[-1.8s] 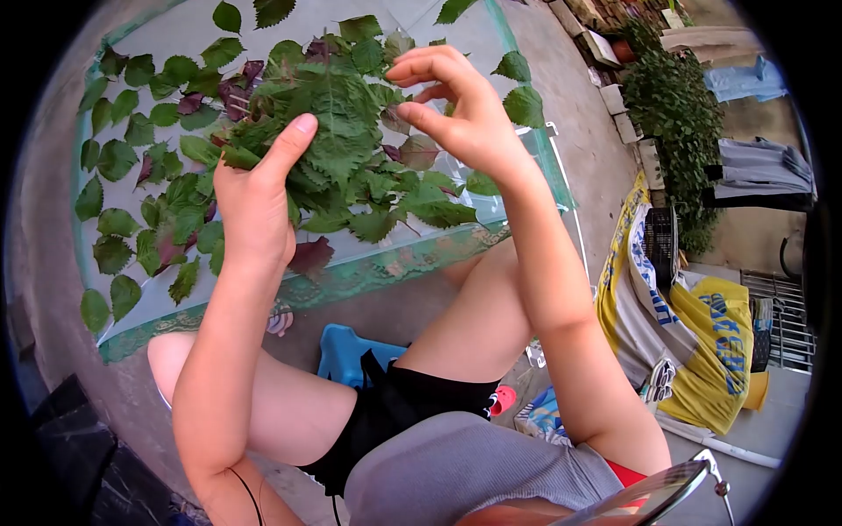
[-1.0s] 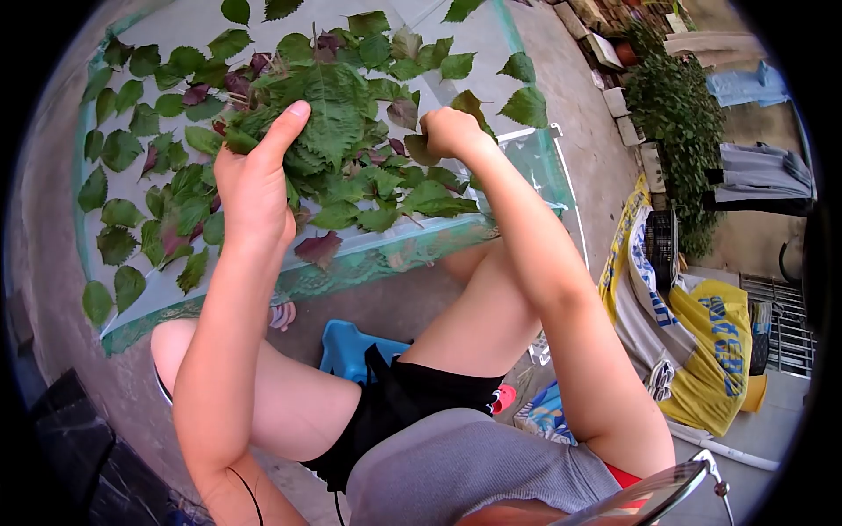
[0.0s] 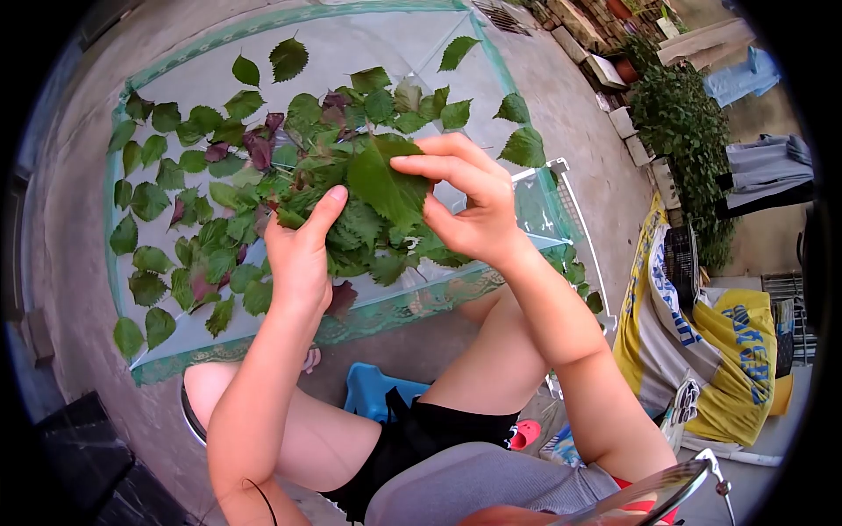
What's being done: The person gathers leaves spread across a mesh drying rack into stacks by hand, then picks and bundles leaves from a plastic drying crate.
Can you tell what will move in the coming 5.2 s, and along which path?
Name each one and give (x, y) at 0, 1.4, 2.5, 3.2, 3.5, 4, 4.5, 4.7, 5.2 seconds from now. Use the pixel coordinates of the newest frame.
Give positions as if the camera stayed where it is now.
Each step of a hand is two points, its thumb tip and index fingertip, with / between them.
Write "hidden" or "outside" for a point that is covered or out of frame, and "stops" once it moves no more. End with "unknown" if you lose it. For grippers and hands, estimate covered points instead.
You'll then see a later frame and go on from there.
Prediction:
stack of perilla leaves: (331, 204) (297, 183) (281, 162) (322, 188) (318, 178) (287, 180) (573, 452) (585, 398) (505, 372)
left hand: (339, 190)/(324, 172) (292, 170)/(281, 158) (260, 152)/(269, 141) (310, 170)/(310, 165) (309, 164)/(310, 161) (266, 173)/(268, 158) (582, 464)/(573, 419) (576, 406)/(569, 365) (499, 380)/(486, 330)
right hand: (434, 185)/(405, 156) (415, 209)/(407, 199) (562, 361)/(552, 351) unknown

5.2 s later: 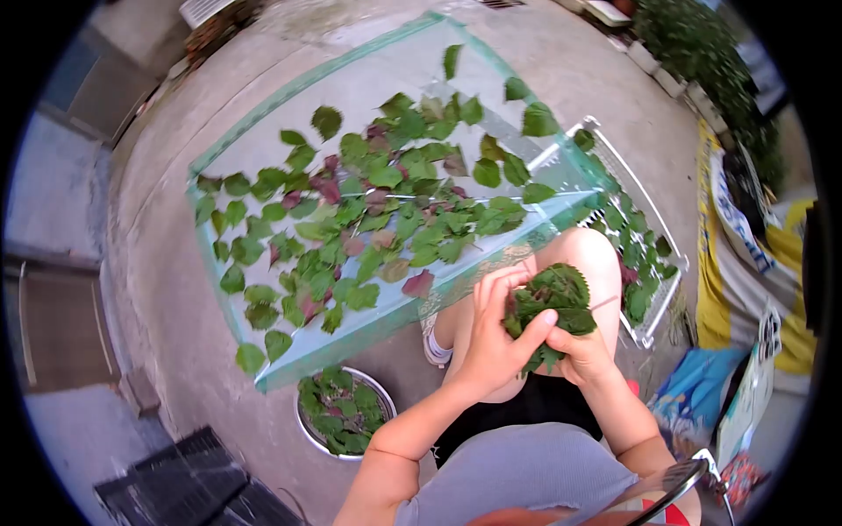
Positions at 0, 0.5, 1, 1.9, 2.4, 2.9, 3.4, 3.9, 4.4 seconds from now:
stack of perilla leaves: (550, 309) (597, 380) (705, 373) (745, 370) (739, 346) (693, 304) (684, 294) stops
large serrated green leaf: hidden hidden hidden (640, 301) (640, 301) (640, 301) (643, 291) (646, 281) (631, 287)
left hand: (546, 316)/(527, 277) (597, 403)/(590, 322) (662, 376)/(657, 328) (640, 276)/(639, 264) (658, 262)/(653, 249) (642, 296)/(647, 284) (636, 289)/(643, 284) (645, 273)/(651, 265) (630, 286)/(636, 279)
right hand: (552, 333)/(539, 287) (598, 392)/(593, 352) (706, 382)/(712, 354) (748, 385)/(755, 363) (742, 357)/(744, 342) (700, 314)/(698, 307) (690, 303)/(690, 298) stops

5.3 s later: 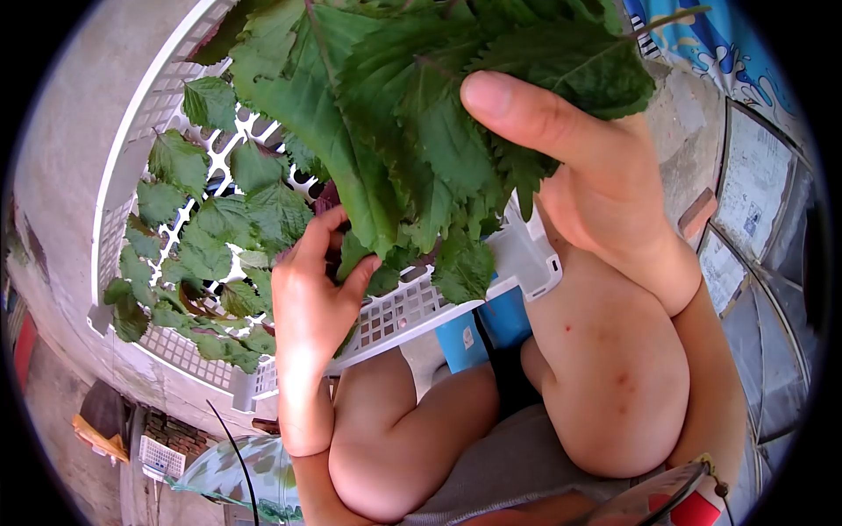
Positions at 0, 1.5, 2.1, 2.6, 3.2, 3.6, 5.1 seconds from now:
stack of perilla leaves: (434, 105) (384, 164) (397, 114) (422, 86) (418, 105) (419, 106) (459, 103)
large serrated green leaf: (368, 260) (324, 279) hidden hidden hidden hidden hidden
left hand: (369, 264)/(351, 220) (340, 264)/(298, 246) (255, 231)/(234, 189) (435, 190)/(412, 200) (394, 221)/(381, 222) (423, 275)/(413, 244) (348, 304)/(347, 326)
right hand: (482, 93)/(448, 36) (403, 213)/(370, 171) (433, 90)/(407, 40) (474, 55)/(442, 24) (481, 67)/(438, 43) (506, 61)/(457, 40) (522, 72)/(451, 65)

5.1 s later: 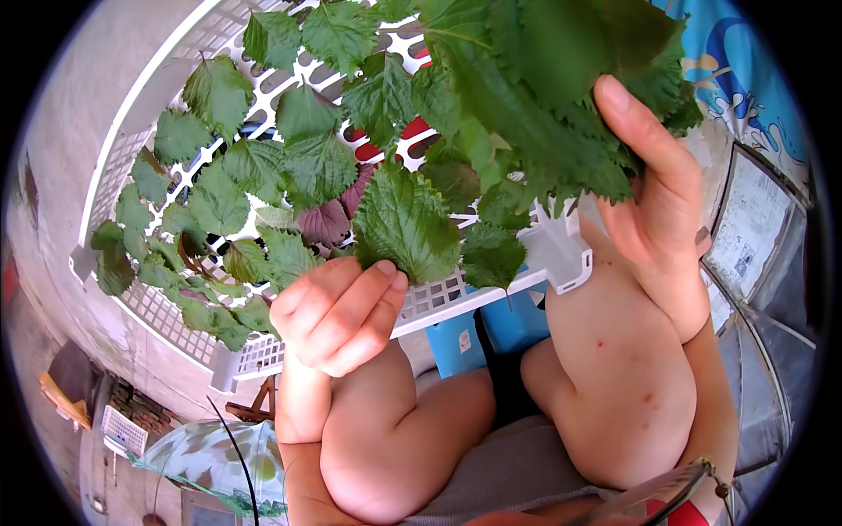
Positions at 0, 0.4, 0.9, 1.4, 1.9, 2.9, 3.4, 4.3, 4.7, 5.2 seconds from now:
stack of perilla leaves: (559, 85) (565, 88) (588, 113) (580, 121) (572, 124) (566, 128) (562, 128) (560, 130) (578, 110) (592, 66)
dark green leaf: (405, 221) (428, 209) (399, 222) (444, 290) (441, 280) stops
small green leaf: hidden hidden hidden hidden hidden hidden hidden (409, 276) (341, 312) (341, 312)
left hand: (387, 271)/(391, 290) (414, 248)/(428, 253) (377, 257)/(380, 257) (422, 319)/(432, 317) (418, 300)/(428, 298) (404, 313)/(420, 303) (416, 314)/(424, 303) (408, 305)/(421, 296) (307, 279)/(311, 266) (275, 325)/(270, 318)
right hand: (621, 74)/(553, 54) (624, 76)/(552, 50) (650, 84)/(599, 49) (638, 74)/(556, 37) (642, 67)/(548, 34) (640, 71)/(545, 38) (626, 69)/(547, 42) (629, 65)/(548, 34) (644, 115)/(619, 65) (652, 126)/(619, 75)

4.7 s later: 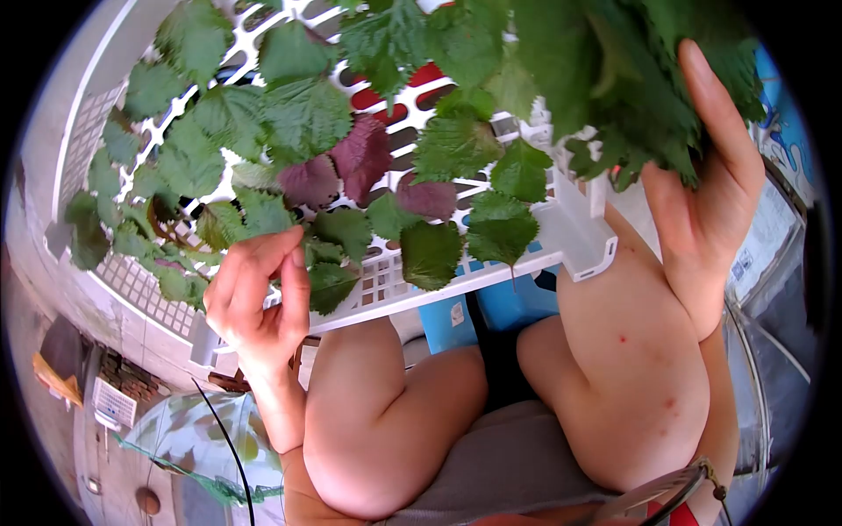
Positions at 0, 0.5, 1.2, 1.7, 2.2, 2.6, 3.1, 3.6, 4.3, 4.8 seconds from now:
stack of perilla leaves: (631, 79) (659, 34) (630, 17) (626, 15) (608, 17) (624, 14) (621, 13) (620, 13) (617, 12) (550, 51)
green leaf with purple underside: hidden (175, 286) (175, 286) (175, 286) (175, 286) (175, 286) (175, 286) (176, 284) (176, 342) (225, 314)
left hand: (286, 249)/(291, 234) (253, 299)/(247, 290) (268, 258)/(258, 259) (216, 272)/(212, 271) (185, 244)/(167, 241) (180, 282)/(167, 274) (195, 292)/(177, 294) (182, 297)/(175, 297) (170, 347)/(166, 362) (223, 341)/(208, 351)
right hand: (707, 103)/(683, 42) (720, 118)/(688, 52) (682, 74)/(648, 35) (680, 67)/(640, 32) (663, 53)/(618, 20) (679, 63)/(641, 31) (677, 62)/(642, 29) (675, 63)/(639, 30) (675, 63)/(637, 30) (625, 73)/(582, 48)

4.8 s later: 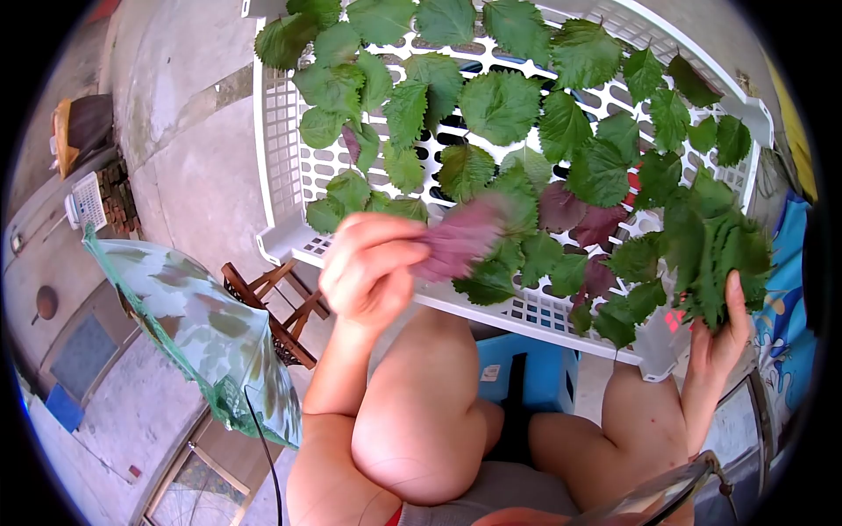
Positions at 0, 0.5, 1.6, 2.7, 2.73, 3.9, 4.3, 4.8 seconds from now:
stack of perilla leaves: (713, 250) (636, 289) (645, 277) (641, 275) (642, 274) (655, 313) (656, 311) (643, 265)
green leaf with purple underside: (460, 239) (628, 283) hidden hidden hidden hidden hidden hidden
small green leaf: (326, 214) (326, 214) (319, 207) (620, 243) (622, 248) hidden hidden hidden
purple leaf: hidden hidden hidden hidden hidden (404, 205) (516, 246) (560, 247)
left hand: (437, 258)/(429, 254) (608, 325)/(618, 312) (307, 202)/(305, 196) (594, 274)/(604, 269) (595, 273)/(604, 269) (389, 227)/(382, 223) (500, 286)/(486, 269) (542, 254)/(543, 234)
right hand: (736, 280)/(723, 257) (639, 315)/(645, 262) (660, 298)/(667, 249) (664, 309)/(639, 241) (670, 309)/(640, 240) (664, 332)/(663, 308) (653, 330)/(662, 304) (660, 276)/(657, 246)

